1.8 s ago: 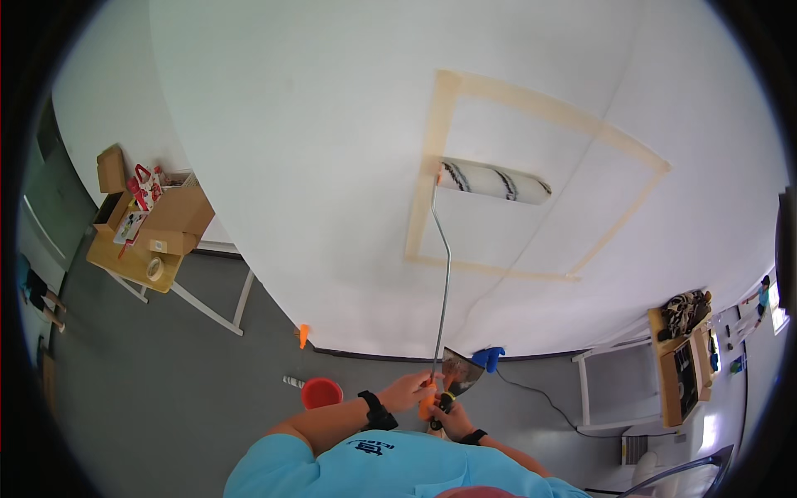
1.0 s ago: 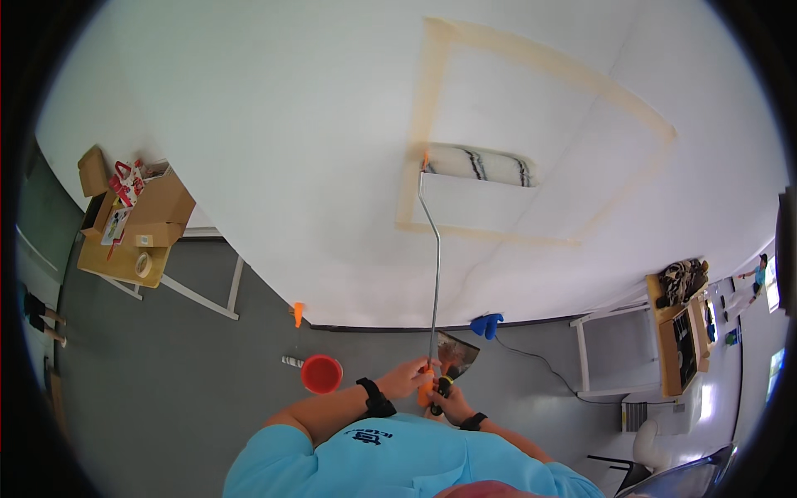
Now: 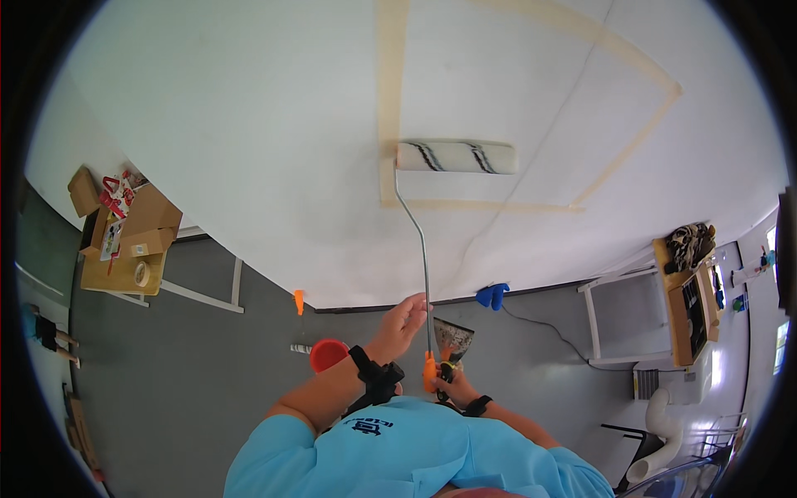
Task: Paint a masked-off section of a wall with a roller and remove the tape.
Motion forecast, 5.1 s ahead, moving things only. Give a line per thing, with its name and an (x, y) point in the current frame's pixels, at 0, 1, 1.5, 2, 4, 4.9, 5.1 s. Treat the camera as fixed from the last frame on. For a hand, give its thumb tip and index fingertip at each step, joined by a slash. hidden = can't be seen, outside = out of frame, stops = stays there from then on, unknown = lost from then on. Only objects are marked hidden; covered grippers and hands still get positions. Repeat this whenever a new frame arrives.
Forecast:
large paint roller with orange handle: (456, 157) (439, 181) (419, 196) (423, 200) (516, 47) (507, 70) (505, 81)
metal scraper with black and yellow handle: (451, 351) (433, 356) (425, 360) (426, 363) (493, 296) (484, 302) (482, 308)
left hand: (423, 315)/(426, 297) (418, 301)/(424, 279) (410, 309)/(414, 288) (412, 312)/(416, 295) (501, 209)/(503, 182) (484, 224)/(489, 203) (480, 234)/(485, 223)
right hand: (432, 379)/(432, 367) (419, 384)/(421, 374) (412, 391)/(415, 388) (413, 392)/(416, 387) (471, 324)/(471, 307) (464, 334)/(462, 319) (463, 340)/(459, 325)

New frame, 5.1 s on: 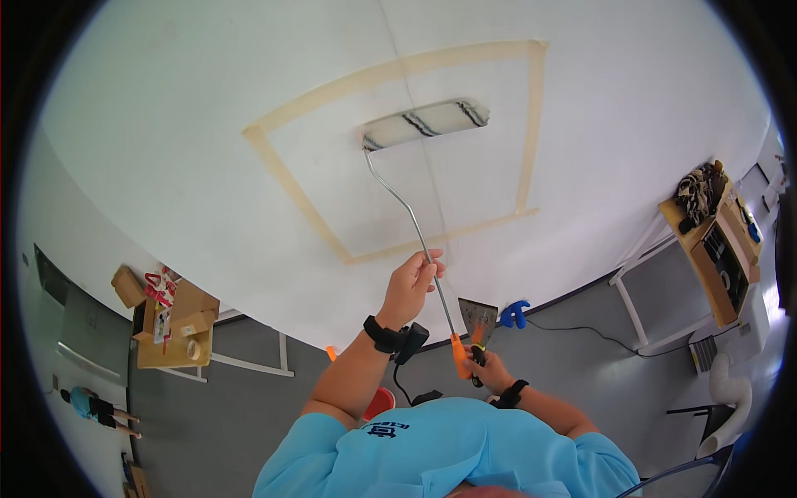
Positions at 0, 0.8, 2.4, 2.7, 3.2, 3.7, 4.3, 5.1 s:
large paint roller with orange handle: (425, 123) (427, 155) (432, 190) (435, 199) (439, 213) (442, 222) (440, 229) (444, 204)
metal scraper with black and yellow handle: (478, 330) (486, 346) (485, 365) (483, 370) (481, 378) (477, 380) (475, 383) (487, 369)
left hand: (432, 266)/(439, 255) (439, 287)/(448, 283) (444, 308)/(449, 319) (445, 315)/(450, 325) (447, 323)/(454, 332) (446, 329)/(452, 337) (447, 331)/(451, 338) (456, 322)/(461, 331)
right hand: (463, 362)/(461, 350) (472, 378)/(471, 369) (474, 397)/(474, 387) (472, 402)/(474, 393) (471, 409)/(474, 399) (468, 411)/(472, 405) (466, 413)/(469, 410) (479, 402)/(480, 394)

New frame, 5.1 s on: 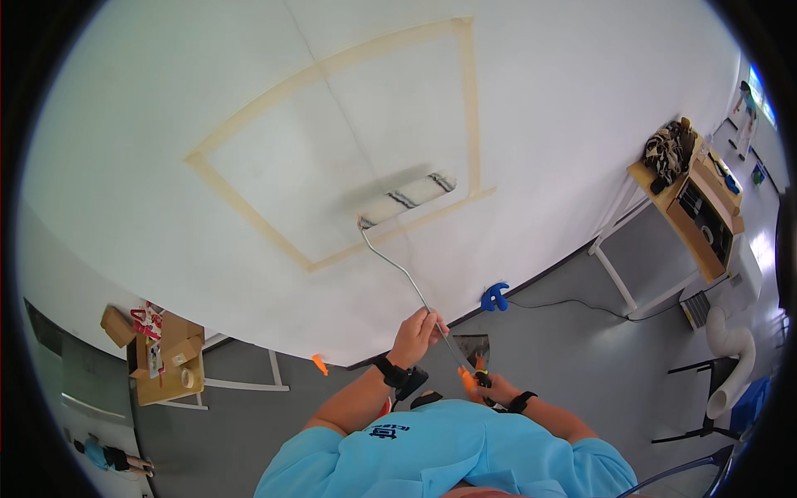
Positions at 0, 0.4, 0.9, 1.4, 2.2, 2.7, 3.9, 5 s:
large paint roller with orange handle: (406, 198) (401, 95) (392, 66) (394, 71) (403, 104) (408, 119) (422, 153) (438, 195)
metal scraper with black and yellow handle: (476, 356) (500, 304) (500, 284) (496, 288) (492, 307) (489, 315) (497, 334) (504, 355)
left hand: (433, 315)/(440, 323) (447, 244)/(455, 246) (442, 213)/(450, 221) (441, 217)/(447, 226) (444, 242)/(451, 250) (447, 253)/(453, 261) (455, 278)/(460, 283) (464, 303)/(470, 309)
right hand: (473, 390)/(473, 382) (490, 335)/(487, 322) (487, 318)/(485, 305) (484, 320)/(482, 308) (483, 338)/(480, 326) (482, 347)/(480, 334) (491, 365)/(487, 358) (498, 385)/(498, 384)

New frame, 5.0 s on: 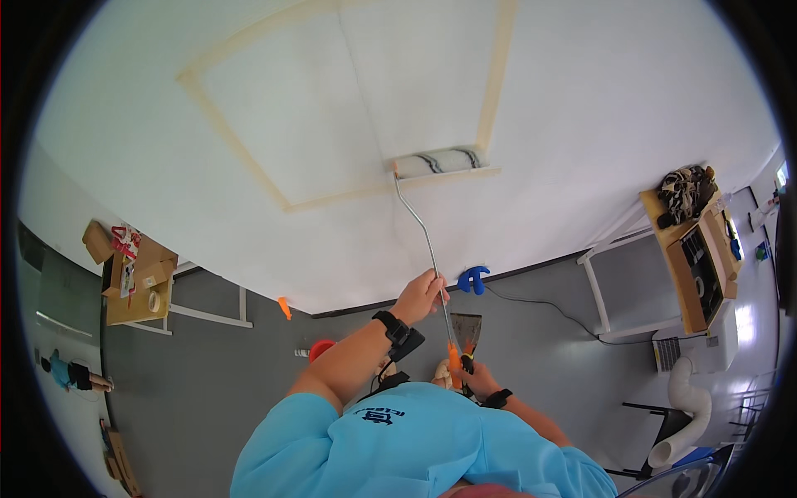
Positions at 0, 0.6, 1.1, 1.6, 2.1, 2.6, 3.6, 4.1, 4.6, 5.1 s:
large paint roller with orange handle: (440, 162) (443, 176) (443, 180) (437, 221) (377, 313) (356, 338) (360, 336) (370, 331) stops
metal scraper with black and yellow handle: (467, 341) (470, 344) (471, 344) (490, 368) (523, 348) (477, 315) (388, 336) (470, 359) (457, 354) (415, 335)
left hand: (439, 279)/(443, 287) (443, 287)/(447, 294) (444, 289)/(447, 296) (453, 322)/(457, 325) (438, 347)/(446, 352) (391, 345)/(399, 346) (357, 353)/(360, 353) (346, 335)/(352, 336) (319, 316)/(328, 321) (377, 407)/(378, 404)
right hand: (454, 370)/(454, 369) (458, 374)/(458, 373) (459, 376)/(459, 373) (480, 396)/(485, 393) (535, 375)/(534, 366) (484, 351)/(484, 342) (398, 359)/(405, 358) (480, 385)/(484, 389) (467, 383)/(476, 377) (431, 343)/(431, 335)

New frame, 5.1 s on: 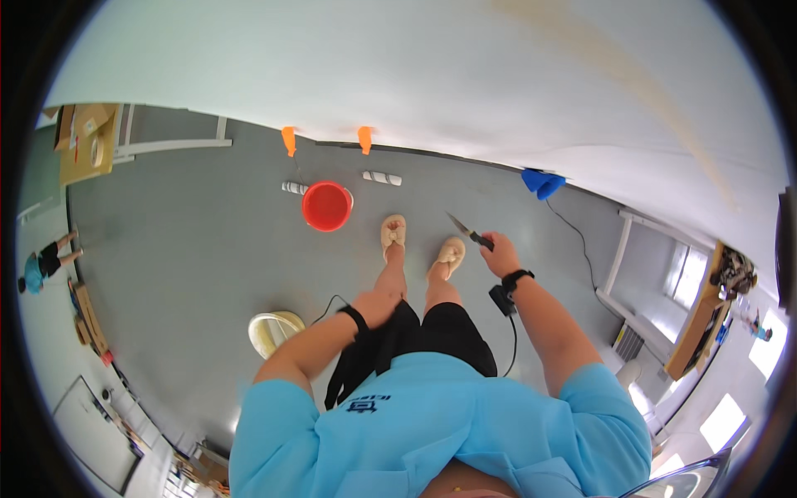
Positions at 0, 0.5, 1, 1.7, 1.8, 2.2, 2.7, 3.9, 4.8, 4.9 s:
metal scraper with black and yellow handle: (470, 232) (413, 169) (401, 160) stops
long masking tape strip: (648, 87) (648, 87) (648, 87) (648, 87) (648, 87) (648, 87) (648, 87) (653, 119) (580, 217) (576, 217)
left hand: (394, 308)/(394, 300) (422, 337)/(422, 334) (426, 326)/(426, 325) (291, 301)/(289, 298) (286, 261)/(284, 255) unknown
right hand: (483, 246)/(484, 234) (417, 175)/(415, 167) (439, 184)/(432, 173) (496, 384)/(497, 379) (484, 390)/(485, 385) (739, 311)/(745, 301) (694, 200)/(691, 200) (670, 197)/(663, 188) (686, 185)/(682, 176) (686, 191)/(683, 182)

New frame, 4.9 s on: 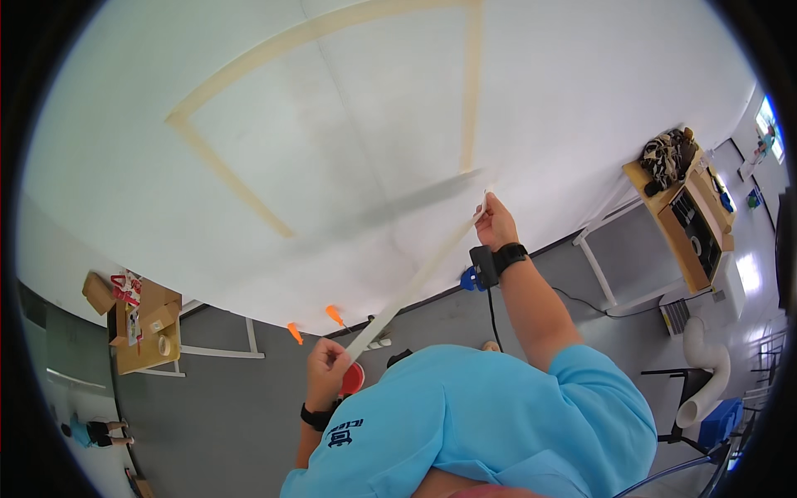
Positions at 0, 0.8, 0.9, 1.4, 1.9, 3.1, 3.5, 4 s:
long masking tape strip: (417, 279) (367, 318) (360, 329) (278, 315) (140, 305) (119, 269) (104, 268) (104, 268)
left hand: (345, 354)/(343, 353) (334, 335)/(318, 320) (331, 321)/(316, 305) (248, 313)/(245, 312) (109, 269)/(105, 267) (97, 221)/(100, 225) (71, 225)/(66, 223) (191, 120)/(192, 98)
right hand: (491, 194)/(486, 193) (373, 266)/(369, 260) (352, 293)/(346, 288) (344, 293)/(339, 280) (467, 300)/(468, 295) (488, 299)/(490, 294) (664, 296)/(665, 291) (636, 180)/(633, 164)

